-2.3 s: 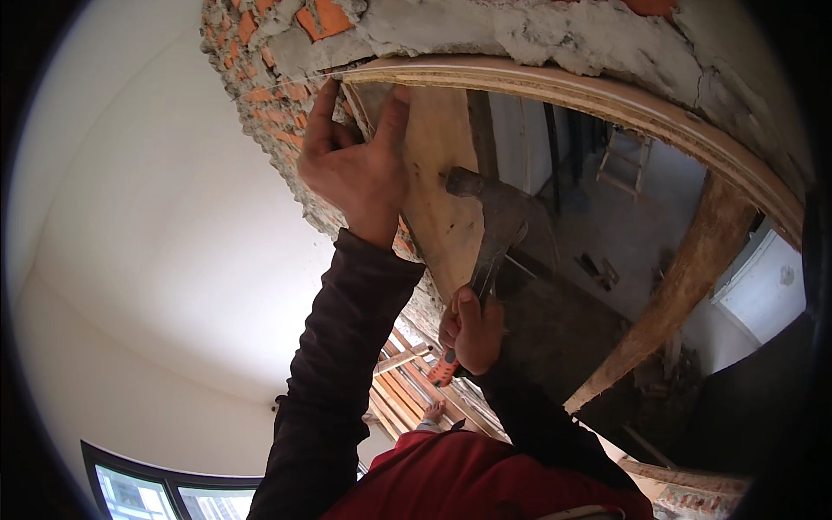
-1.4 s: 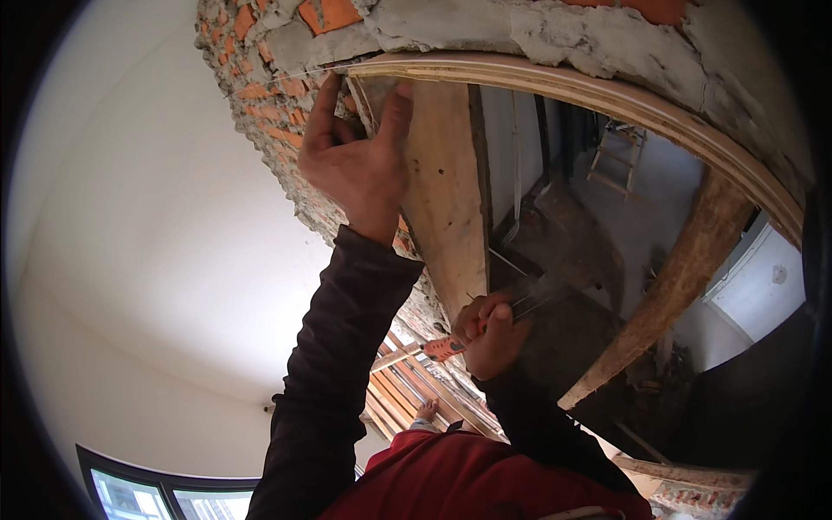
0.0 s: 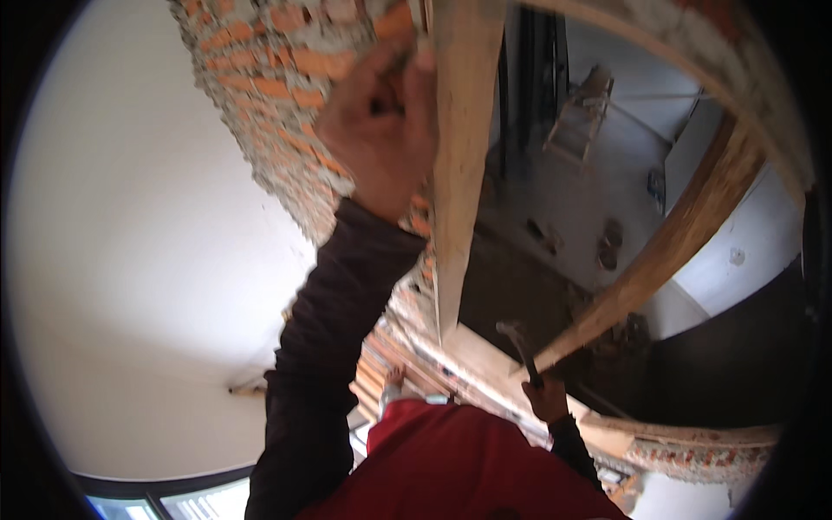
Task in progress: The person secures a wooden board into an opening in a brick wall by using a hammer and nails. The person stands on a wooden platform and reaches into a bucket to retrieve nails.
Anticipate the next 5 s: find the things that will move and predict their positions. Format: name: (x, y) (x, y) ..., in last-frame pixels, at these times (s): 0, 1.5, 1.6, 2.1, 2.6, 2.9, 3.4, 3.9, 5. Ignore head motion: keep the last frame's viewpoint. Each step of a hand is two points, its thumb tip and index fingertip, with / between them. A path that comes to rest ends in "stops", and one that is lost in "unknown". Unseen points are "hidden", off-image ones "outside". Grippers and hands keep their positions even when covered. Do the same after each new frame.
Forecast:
claw hammer with orange and black handle: (526, 357) (435, 473) (428, 466) (437, 387) (433, 382) (438, 400) (484, 463) (498, 466) (447, 404)
teal bucket with tools: hidden (436, 427) (436, 427) (436, 427) (436, 427) (439, 427) (472, 448) (500, 463) (502, 449)
left hand: (425, 60)/(398, 43) (433, 180)/(396, 193) (432, 186)/(402, 174) (400, 360)/(393, 352) (363, 345)/(351, 344) (358, 352)/(350, 352) (390, 361)/(382, 361) (433, 377)/(432, 378) (445, 379)/(441, 384)
right hand: (523, 386)/(534, 388) (413, 465)/(409, 472) (407, 457)/(405, 465) (423, 392)/(423, 391) (424, 379)/(423, 385) (423, 397)/(427, 400) (472, 459)/(473, 462) (484, 469)/(490, 469) (439, 392)/(438, 397)

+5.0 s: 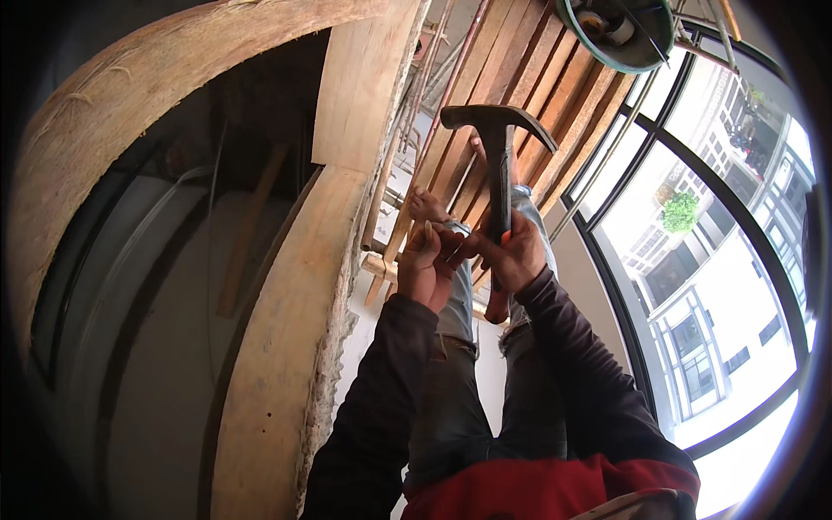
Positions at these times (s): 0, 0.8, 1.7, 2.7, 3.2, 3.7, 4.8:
claw hammer with orange and black handle: (499, 201) (497, 170) (377, 174) (450, 178) (413, 172) (399, 177) (389, 169)
left hand: (431, 230)/(446, 228) (397, 143)/(394, 148) (324, 164)/(320, 167) (327, 166)/(323, 165) (333, 172)/(327, 171) stops
right hand: (470, 242)/(485, 236) (476, 183)/(483, 187) (379, 184)/(378, 177) (452, 194)/(451, 171) (417, 193)/(416, 170) (403, 196)/(401, 181) (396, 188)/(393, 174)

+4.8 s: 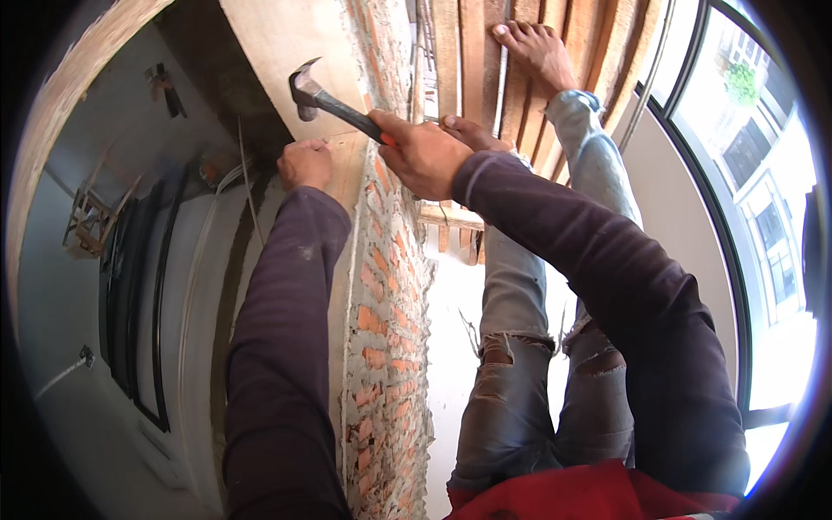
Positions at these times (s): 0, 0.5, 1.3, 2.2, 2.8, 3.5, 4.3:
claw hammer with orange and black handle: (370, 129) (376, 122) (357, 117) (363, 146) (373, 150) (351, 117) (365, 129)
left hand: (329, 146)/(324, 147) (313, 162)/(311, 158) (314, 174)/(312, 177) stops
right hand: (388, 152)/(380, 132) (392, 146)/(382, 120) (374, 140)/(368, 118) (386, 169)/(380, 144) (385, 168)/(388, 150) (369, 157)/(377, 144) (393, 168)/(391, 155)

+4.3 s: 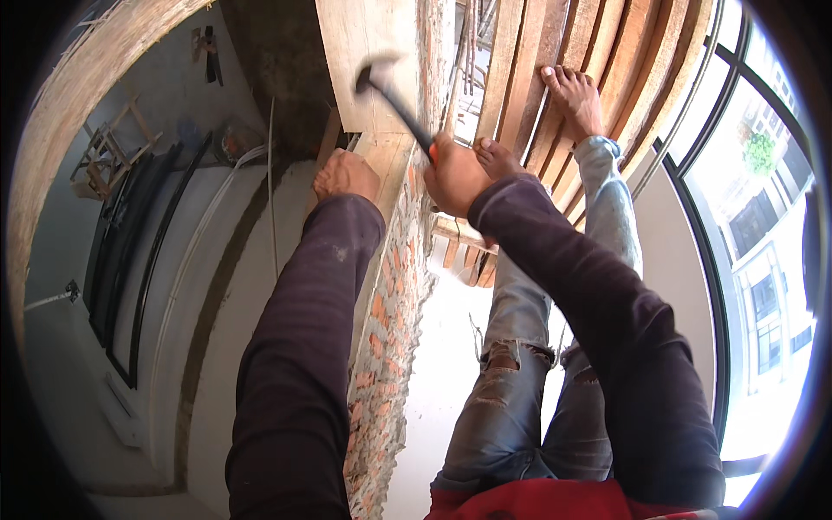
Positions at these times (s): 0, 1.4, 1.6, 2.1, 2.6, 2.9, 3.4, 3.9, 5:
claw hammer with orange and black handle: (419, 133) (548, 247) (547, 258) (566, 274) (557, 259) (551, 258) (497, 288) (405, 365) (379, 358)
small metal nail: hidden hidden hidden hidden (313, 289) (309, 284) (316, 290) (316, 303) (321, 306)
left hand: (361, 162)/(351, 167) (316, 264)/(319, 261) (317, 289)/(319, 279) (293, 308)/(303, 298) (313, 292)/(310, 281) (312, 287)/(308, 281) (319, 292)/(311, 296) (326, 302)/(317, 299) (335, 352)/(275, 311)
right hand: (437, 172)/(436, 160) (536, 277)/(542, 271) (532, 290)/(539, 282) (548, 306)/(558, 297) (541, 290)/(548, 284) (535, 290)/(541, 284) (496, 330)/(508, 312) (417, 391)/(431, 372) (398, 399)/(416, 375)

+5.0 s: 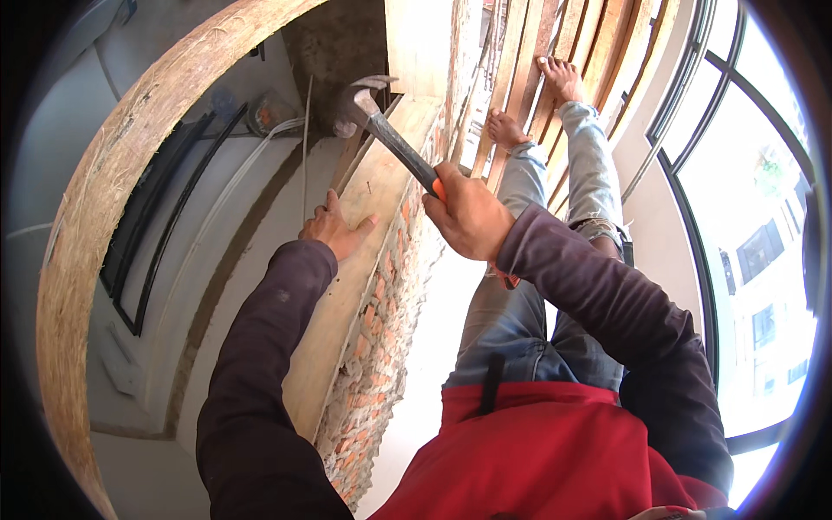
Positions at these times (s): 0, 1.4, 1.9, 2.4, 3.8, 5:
claw hammer with orange and black handle: (424, 173) (424, 209) (439, 195) (428, 220) (651, 264) outside
left hand: (373, 221)/(326, 192) (377, 224)/(329, 194) (377, 225)/(329, 194) (378, 223)/(329, 191) (386, 234)/(358, 194) (379, 246)/(360, 219)
right hand: (433, 205)/(445, 197) (432, 237)/(439, 226) (434, 231)/(444, 220) (436, 236)/(444, 226) (637, 265)/(634, 275) outside

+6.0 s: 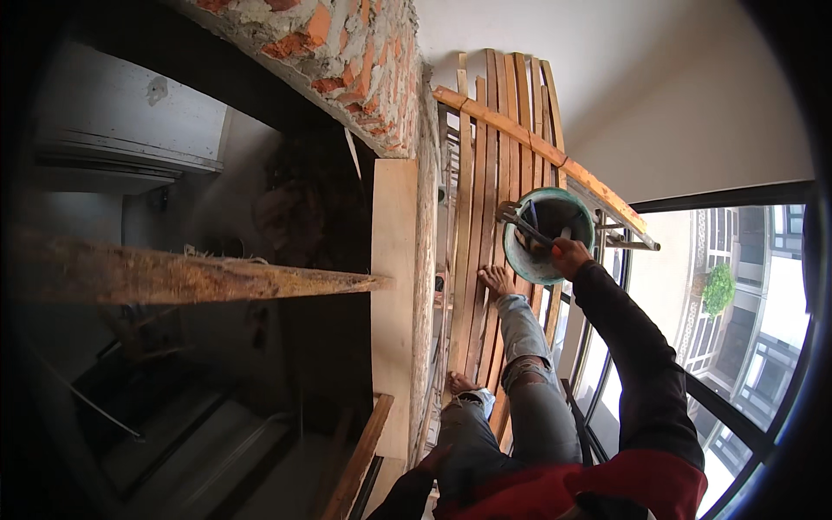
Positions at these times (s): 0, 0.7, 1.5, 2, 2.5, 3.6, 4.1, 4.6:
claw hammer with orange and black handle: (543, 239) (541, 184) (539, 202) (546, 210) stops
teal bucket with tools: (549, 237) (523, 172) (528, 178) stops
short plywood board: hidden (348, 156) (332, 192) (334, 199) (425, 242) (393, 192) (233, 20) hidden
left hand: (446, 444)/(454, 443) (363, 167)/(334, 170) (325, 212)/(319, 223) (350, 278)/(335, 274) (501, 405)/(483, 355) (602, 286)/(564, 249) (625, 278)/(561, 217) unknown
right hand: (555, 259)/(552, 249) (544, 202)/(547, 199) (548, 208)/(548, 207) (470, 205)/(466, 192) (447, 242)/(416, 240) (703, 334)/(709, 288) (611, 160)/(588, 15) (417, 142)/outside

